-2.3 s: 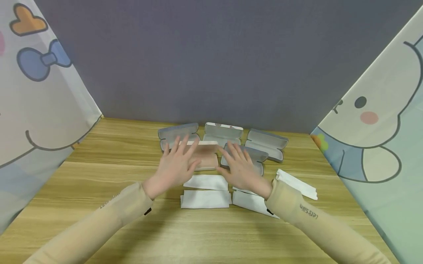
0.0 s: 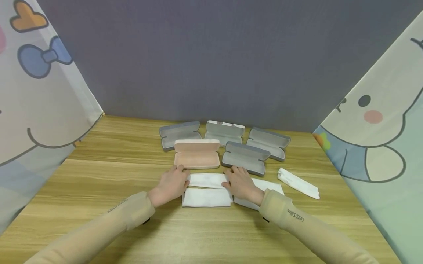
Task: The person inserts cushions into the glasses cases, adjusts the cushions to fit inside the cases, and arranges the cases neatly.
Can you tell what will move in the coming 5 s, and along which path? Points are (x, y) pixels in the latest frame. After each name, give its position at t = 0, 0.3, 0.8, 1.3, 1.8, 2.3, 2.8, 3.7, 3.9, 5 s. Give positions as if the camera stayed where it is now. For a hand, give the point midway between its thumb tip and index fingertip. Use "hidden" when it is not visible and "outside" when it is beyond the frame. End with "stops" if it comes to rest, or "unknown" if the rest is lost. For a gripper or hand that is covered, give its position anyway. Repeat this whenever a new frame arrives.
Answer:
folded white cloth cushion: (207, 180) (208, 180) (207, 180) (209, 175) (207, 167) (206, 162) (202, 157) (197, 152) stops
left hand: (184, 185) (185, 185) (186, 185) (186, 181) (186, 172) (184, 164) (182, 160) (176, 157) (176, 157) (175, 161)
right hand: (223, 181) (223, 183) (222, 183) (223, 178) (222, 171) (220, 167) (217, 158) (210, 153) stops

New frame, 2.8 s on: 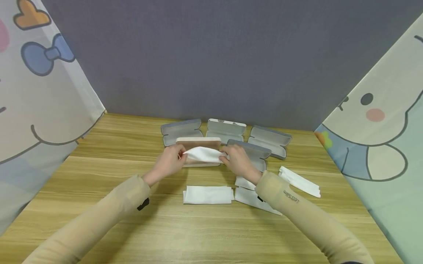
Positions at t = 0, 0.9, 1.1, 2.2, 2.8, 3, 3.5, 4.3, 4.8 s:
left hand: (183, 158) (178, 154) (177, 155) (177, 159) (174, 161) (175, 161) (177, 159) (177, 152) (178, 147)
right hand: (218, 156) (211, 151) (210, 151) (209, 153) (209, 155) (209, 155) (210, 154) (213, 153) (215, 154)

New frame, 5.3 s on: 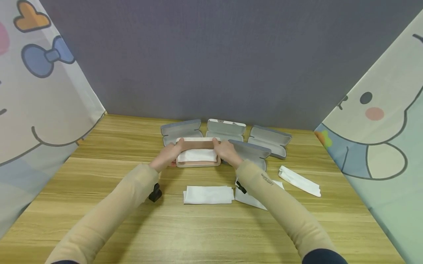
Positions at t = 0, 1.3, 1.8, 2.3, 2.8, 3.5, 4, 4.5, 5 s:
left hand: (177, 144) (176, 142) (177, 142) (177, 142) (179, 144) (178, 148) (180, 154) (180, 151) (178, 156)

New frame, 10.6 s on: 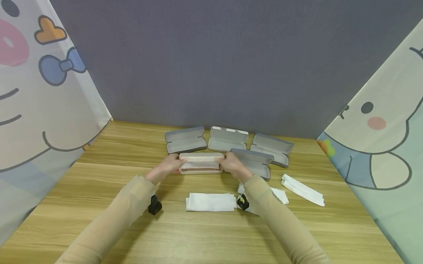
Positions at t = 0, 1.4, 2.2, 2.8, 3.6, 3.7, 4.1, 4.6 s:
left hand: (181, 161) (180, 162) (182, 164) (182, 165) (182, 171) stops

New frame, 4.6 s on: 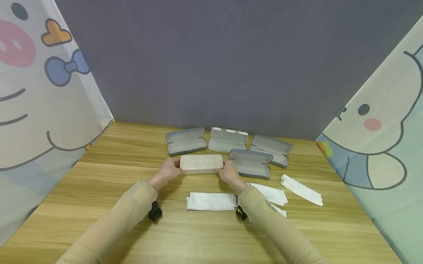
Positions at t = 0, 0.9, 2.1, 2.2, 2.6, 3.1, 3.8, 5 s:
pale pink glasses case: (202, 164) (196, 165) (174, 171) (172, 172) (166, 175) (162, 176) (162, 176) (158, 175)
left hand: (182, 170) (175, 173) (151, 183) (149, 184) (142, 188) (138, 189) (134, 180) (182, 173)
right hand: (217, 167) (213, 168) (191, 170) (189, 171) (184, 172) (180, 173) (181, 172) (224, 175)

